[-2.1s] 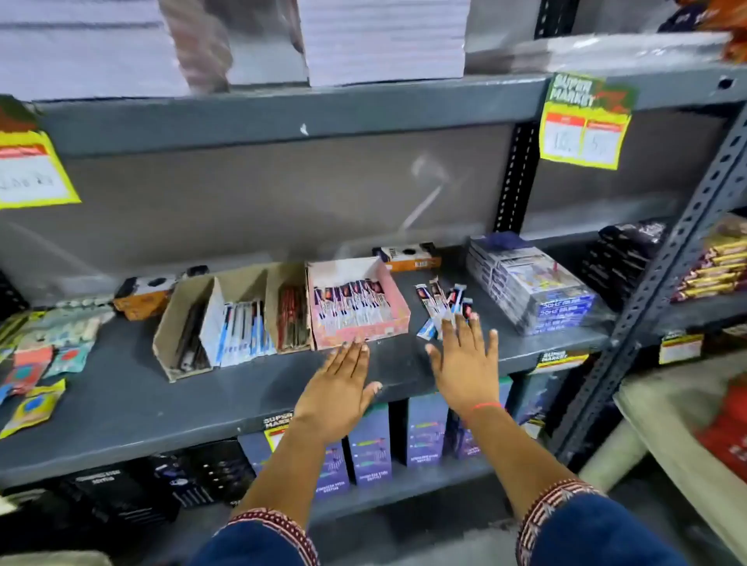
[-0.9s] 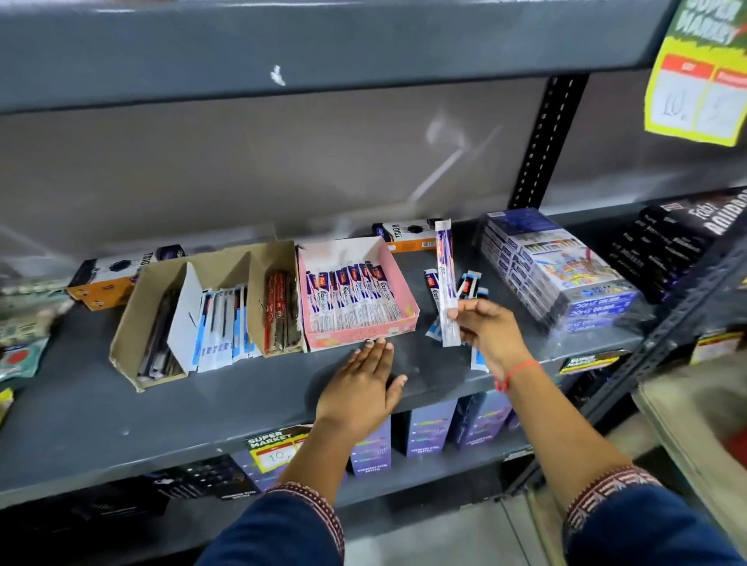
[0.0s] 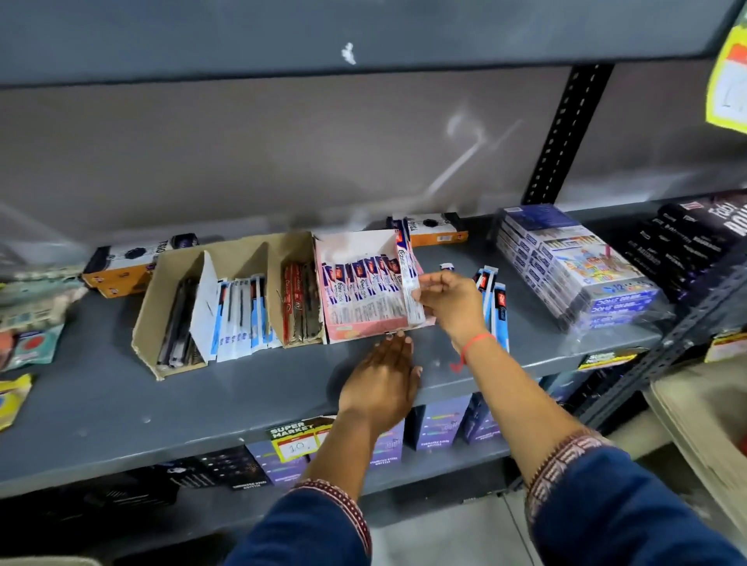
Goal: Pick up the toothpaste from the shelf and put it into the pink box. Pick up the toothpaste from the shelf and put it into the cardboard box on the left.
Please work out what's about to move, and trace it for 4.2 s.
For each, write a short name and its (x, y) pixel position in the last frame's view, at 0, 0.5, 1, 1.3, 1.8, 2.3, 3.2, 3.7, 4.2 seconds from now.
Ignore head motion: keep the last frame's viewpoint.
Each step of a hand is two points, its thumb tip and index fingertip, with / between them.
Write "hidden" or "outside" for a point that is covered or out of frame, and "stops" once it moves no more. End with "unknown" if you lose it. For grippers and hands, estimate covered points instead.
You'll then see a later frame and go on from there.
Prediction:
white and purple toothpaste packet: (409, 272) (363, 287) hidden hidden hidden hidden hidden hidden hidden
white and purple toothpaste packet: (460, 295) (460, 295) (460, 295) (465, 296) (467, 270) (454, 281) (372, 279) (376, 287) hidden
left hand: (417, 362)/(407, 328) (416, 365)/(406, 330) (420, 362)/(411, 325) (418, 361)/(409, 327) (417, 361)/(408, 326) (418, 360)/(409, 326) (395, 384)/(385, 353) (391, 398)/(384, 367) (399, 371)/(387, 334)
right hand: (415, 298)/(411, 287) (368, 297)/(363, 297) (471, 305)/(477, 304) (478, 311)/(478, 310) (456, 303)/(474, 296) (441, 326)/(450, 315) (387, 298)/(382, 290) (379, 298)/(382, 294) (501, 314)/(508, 300)

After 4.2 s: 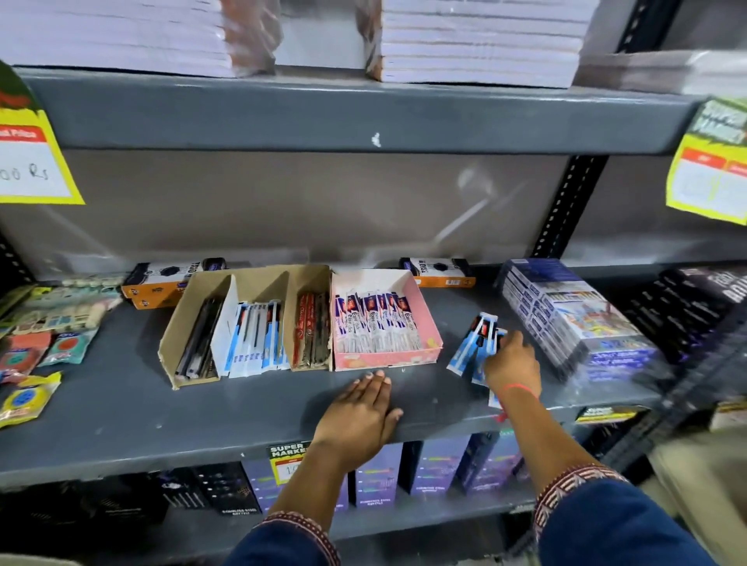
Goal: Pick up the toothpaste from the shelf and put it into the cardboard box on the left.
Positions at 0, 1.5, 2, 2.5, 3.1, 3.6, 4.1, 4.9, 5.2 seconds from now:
blue toothpaste packet: (498, 362) (497, 346) (432, 347) (260, 356) (251, 349) (267, 323) (269, 323) (276, 334) (276, 334)
left hand: (398, 404)/(389, 367) (431, 408)/(424, 370) (391, 418)/(386, 380) (240, 430)/(234, 391) (198, 425)/(199, 389) (195, 440)/(199, 411) (185, 429)/(197, 413) (375, 418)/(372, 378) (384, 420)/(379, 377)
right hand: (500, 358)/(507, 346) (480, 367)/(491, 355) (421, 355)/(432, 337) (281, 382)/(273, 366) (269, 364)/(262, 354) (267, 348)/(275, 342) (263, 355)/(261, 343) (451, 359)/(453, 341) (482, 363)/(497, 353)

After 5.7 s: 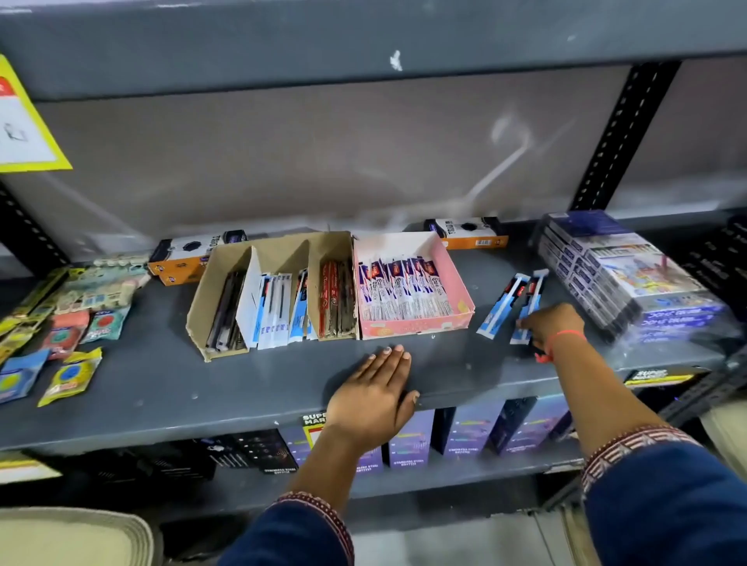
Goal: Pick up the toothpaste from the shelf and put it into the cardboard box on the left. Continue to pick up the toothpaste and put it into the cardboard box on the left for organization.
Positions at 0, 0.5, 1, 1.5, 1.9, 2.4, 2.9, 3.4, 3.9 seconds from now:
blue toothpaste packet: (529, 307) (478, 309) (409, 331) (292, 315) (291, 305) stops
left hand: (415, 387)/(407, 344) (415, 387)/(407, 345) (386, 395)/(383, 354) (272, 378)/(270, 349) (271, 383)/(270, 354) (270, 399)/(265, 372) (282, 382)/(280, 350) (405, 392)/(402, 348) (437, 387)/(430, 335)
right hand: (519, 330)/(528, 333) (472, 357)/(479, 350) (404, 380)/(405, 375) (313, 352)/(292, 342) (295, 333)/(288, 328) (288, 328)/(288, 322) (319, 320)/(315, 310) (468, 324)/(452, 307) (497, 316)/(514, 307)

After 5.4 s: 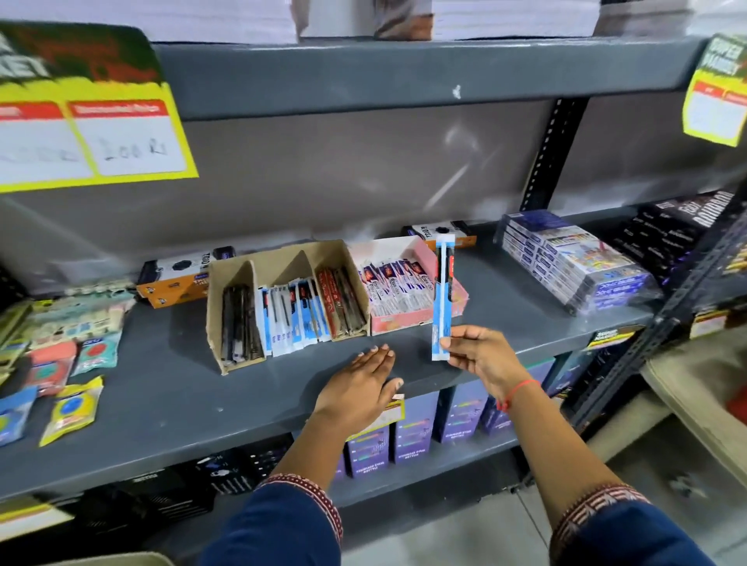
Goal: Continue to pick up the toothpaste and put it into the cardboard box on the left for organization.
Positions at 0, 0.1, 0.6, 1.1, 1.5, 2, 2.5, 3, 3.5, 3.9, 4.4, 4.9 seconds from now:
blue toothpaste packet: (444, 296) (410, 296) (306, 313) (302, 300) (300, 301) (294, 305) (296, 298) (298, 304) (286, 308) stops
left hand: (397, 375)/(391, 343) (372, 374)/(366, 346) (267, 387)/(262, 364) (268, 391)/(259, 366) (266, 389)/(258, 362) (263, 390)/(258, 362) (263, 392)/(257, 365) (261, 391)/(258, 367) (258, 404)/(255, 382) stops
right hand: (437, 345)/(440, 338) (410, 344)/(413, 335) (328, 338)/(312, 330) (310, 328)/(305, 323) (304, 340)/(296, 330) (300, 342)/(294, 329) (297, 330)/(292, 313) (305, 334)/(305, 324) (284, 346)/(285, 331) (289, 337)/(283, 323) (294, 340)/(288, 323) (290, 337)/(291, 321)

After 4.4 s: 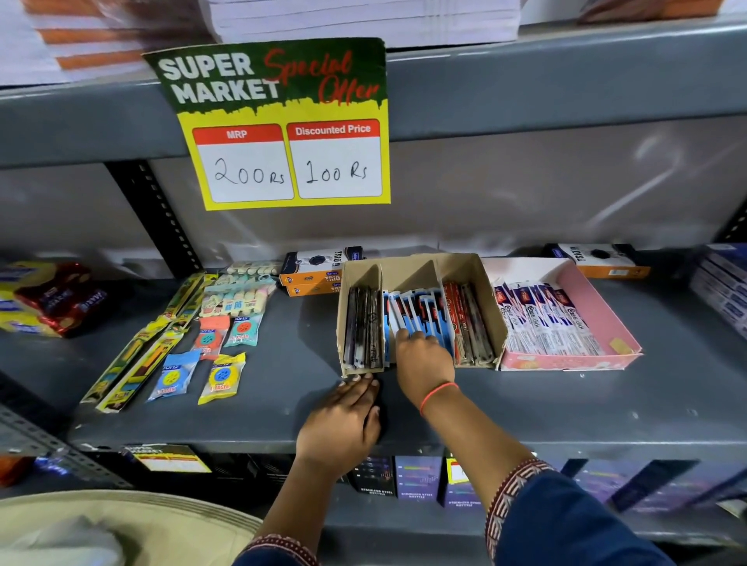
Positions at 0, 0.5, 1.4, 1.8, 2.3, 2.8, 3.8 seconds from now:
right hand: (415, 357)/(410, 337) (412, 353)/(413, 335) (413, 350)/(406, 345) (391, 364)/(408, 334) (397, 357)/(408, 322) (392, 362)/(396, 324) (426, 364)/(423, 329)

